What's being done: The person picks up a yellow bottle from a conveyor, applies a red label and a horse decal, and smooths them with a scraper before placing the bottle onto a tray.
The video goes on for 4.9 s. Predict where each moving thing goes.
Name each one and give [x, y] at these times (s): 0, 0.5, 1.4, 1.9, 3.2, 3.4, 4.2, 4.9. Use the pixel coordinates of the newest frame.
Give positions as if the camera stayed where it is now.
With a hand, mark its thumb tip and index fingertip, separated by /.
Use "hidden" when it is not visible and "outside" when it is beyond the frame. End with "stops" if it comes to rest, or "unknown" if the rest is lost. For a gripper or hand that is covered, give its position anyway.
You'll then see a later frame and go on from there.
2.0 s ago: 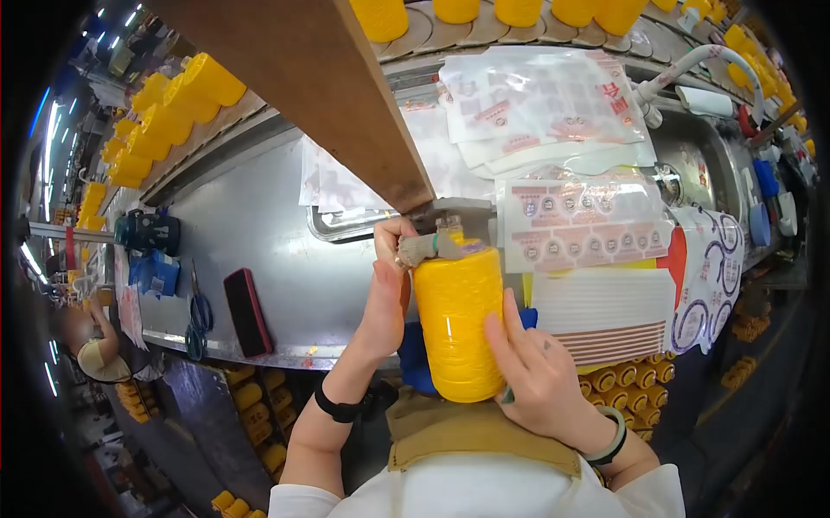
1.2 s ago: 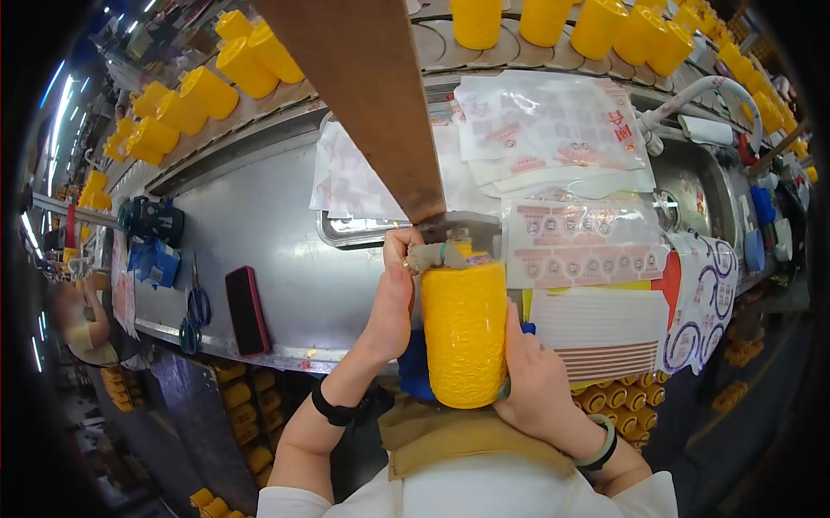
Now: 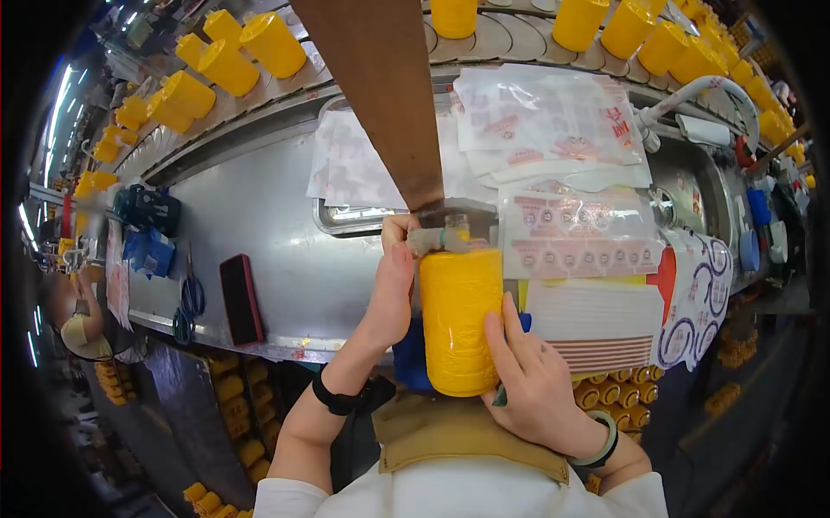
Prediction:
plain yellow embossed bottle: [169, 110] [169, 110] [169, 110] [169, 110] [238, 126] [246, 186] [259, 192] [259, 192]
left hand: [392, 236]/[422, 235] [414, 249]/[433, 237] [412, 248]/[429, 243] [228, 75]/[232, 66] [213, 94]/[221, 107] [225, 143]/[229, 151] [392, 250]/[420, 234] [392, 231]/[433, 230]
right hand: [496, 387]/[508, 306] [478, 371]/[502, 295] [481, 376]/[513, 302] [463, 377]/[499, 294] [461, 366]/[489, 290] [469, 363]/[501, 286] [469, 369]/[509, 295] [499, 367]/[507, 303]

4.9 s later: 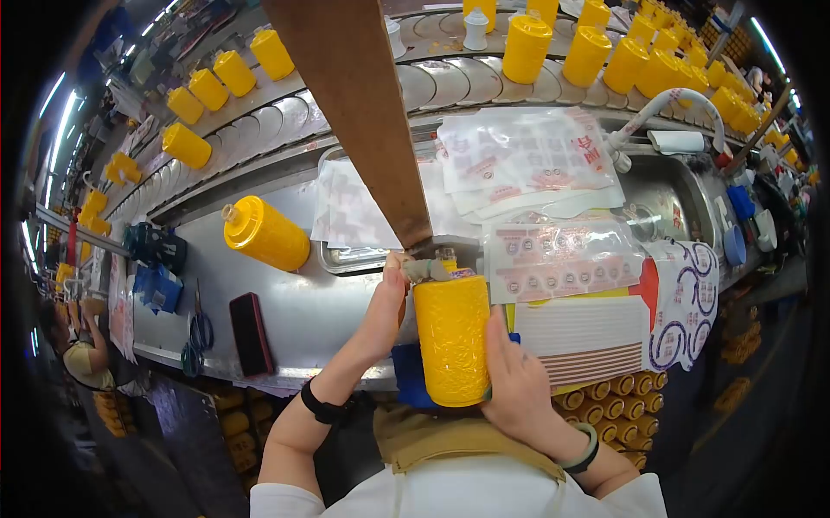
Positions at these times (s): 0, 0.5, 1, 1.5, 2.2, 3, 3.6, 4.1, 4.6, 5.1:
small teal and black scraper: hidden [487, 403] [493, 404] hidden hidden [494, 386] [496, 396] [581, 327] [604, 259] [567, 352]
left hand: [389, 265]/[424, 263] [396, 260]/[431, 254] [406, 270]/[428, 255] [403, 303]/[426, 276] [393, 279]/[411, 275] [396, 275]/[425, 275] [410, 281]/[442, 279] [392, 327]/[386, 279] [484, 397]/[421, 316] [478, 387]/[437, 334]
right hand: [491, 379]/[492, 321] [496, 390]/[488, 329] [495, 389]/[478, 340] [488, 378]/[506, 322] [486, 394]/[498, 332] [495, 384]/[497, 318] [496, 389]/[489, 326] [552, 331]/[552, 300] [597, 256]/[589, 242] [549, 352]/[560, 346]

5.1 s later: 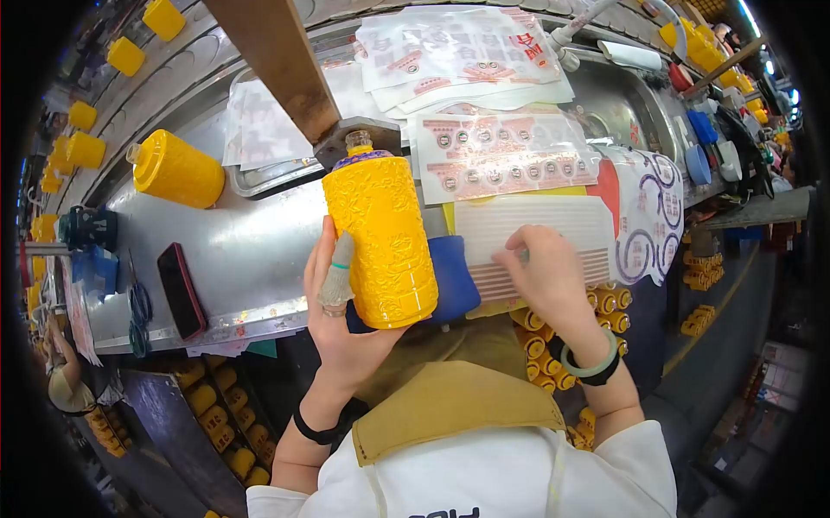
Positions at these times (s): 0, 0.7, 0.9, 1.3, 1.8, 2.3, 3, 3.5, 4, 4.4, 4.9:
small teal and black scraper: [523, 256] [540, 263] [547, 266] [524, 284] [561, 262] [569, 292] [575, 294] [608, 282] [592, 274] [557, 279] [491, 317]
thin red-brown decal strip: hidden [535, 255] [513, 264] [488, 281] [520, 260] [518, 277] [530, 285] [552, 267] [535, 271] [508, 272] [427, 320]
left hand: [417, 304]/[351, 235] [400, 309]/[344, 261] [404, 306]/[339, 249] [405, 308]/[337, 250] [403, 307]/[337, 247] [515, 345]/[492, 267] [537, 298]/[509, 224] [545, 277]/[520, 222] [518, 290]/[510, 254] [418, 310]/[349, 262] [412, 304]/[335, 247]
right hand: [502, 257]/[514, 250] [543, 258]/[540, 255] [523, 260]/[521, 259] [494, 274]/[492, 273] [529, 248]/[514, 240] [553, 256]/[526, 247] [558, 261]/[533, 225] [584, 256]/[560, 218] [547, 270]/[546, 267] [518, 271]/[522, 270] [439, 319]/[452, 313]

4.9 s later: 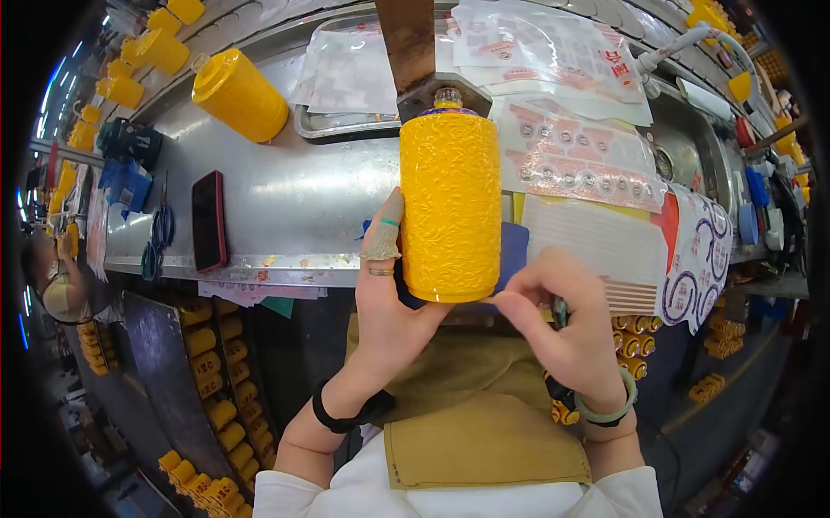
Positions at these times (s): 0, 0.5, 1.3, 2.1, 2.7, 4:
small teal and black scraper: [558, 312] [542, 311] [517, 321] [540, 311] [540, 309] [557, 300]
thin red-brown decal strip: [486, 302] [464, 302] [449, 297] [462, 299] [458, 300] [477, 297]
left hand: [468, 284]/[400, 201] [441, 292]/[399, 221] [444, 301]/[399, 224] [433, 298]/[395, 212] [441, 312]/[407, 265] [447, 298]/[449, 283]
right hand: [501, 303]/[516, 300] [485, 301]/[502, 301] [461, 300]/[480, 305] [482, 299]/[498, 299] [484, 296]/[498, 296] [505, 290]/[511, 288]

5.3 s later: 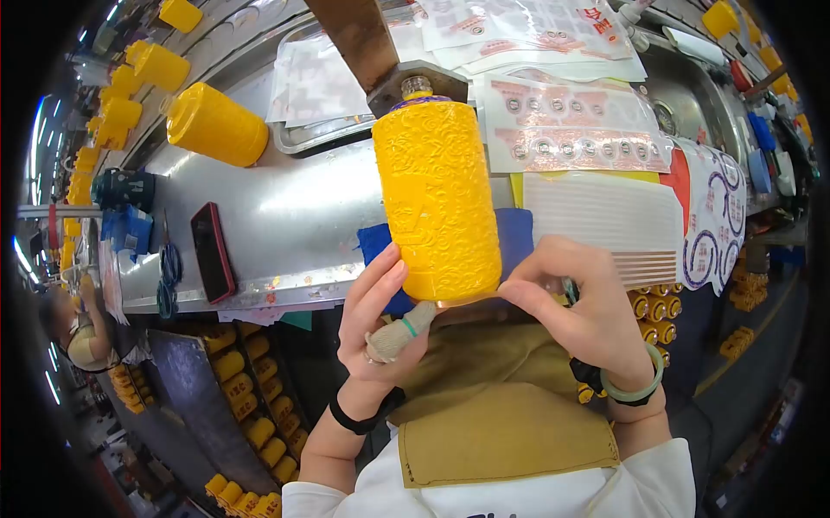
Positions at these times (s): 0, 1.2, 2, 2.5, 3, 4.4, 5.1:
small teal and black scraper: [569, 290] [569, 288] [568, 288] [566, 288] [561, 288] [537, 290] [540, 295]
left hand: [435, 297]/[416, 275] [443, 304]/[454, 286] [433, 292]/[438, 284] [438, 292]/[437, 274] [445, 302]/[447, 290] [443, 316]/[451, 299] [437, 313]/[455, 300]
right hand: [509, 292]/[516, 287] [510, 289]/[517, 284] [507, 291]/[514, 286] [505, 290]/[515, 286] [499, 291]/[515, 287] [480, 291]/[507, 270] [482, 299]/[503, 276]

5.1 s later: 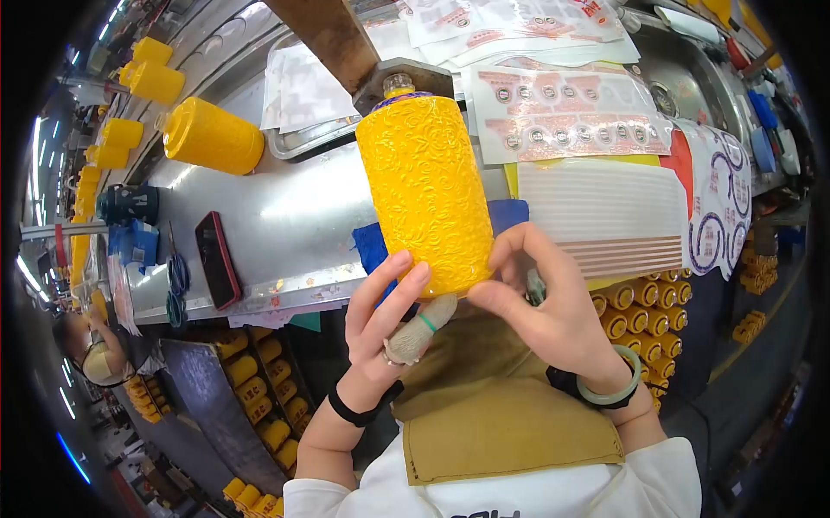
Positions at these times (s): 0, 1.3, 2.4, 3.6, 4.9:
small teal and black scraper: [534, 287] [577, 280] [634, 226] [635, 34] hidden
left hand: [433, 309]/[447, 296] [445, 289]/[478, 286] [475, 297]/[474, 286] [469, 279]/[404, 199] [469, 277]/[409, 201]
right hand: [474, 293]/[496, 270] [566, 218]/[530, 215] [604, 200]/[593, 184] [629, 34]/[629, 25] outside

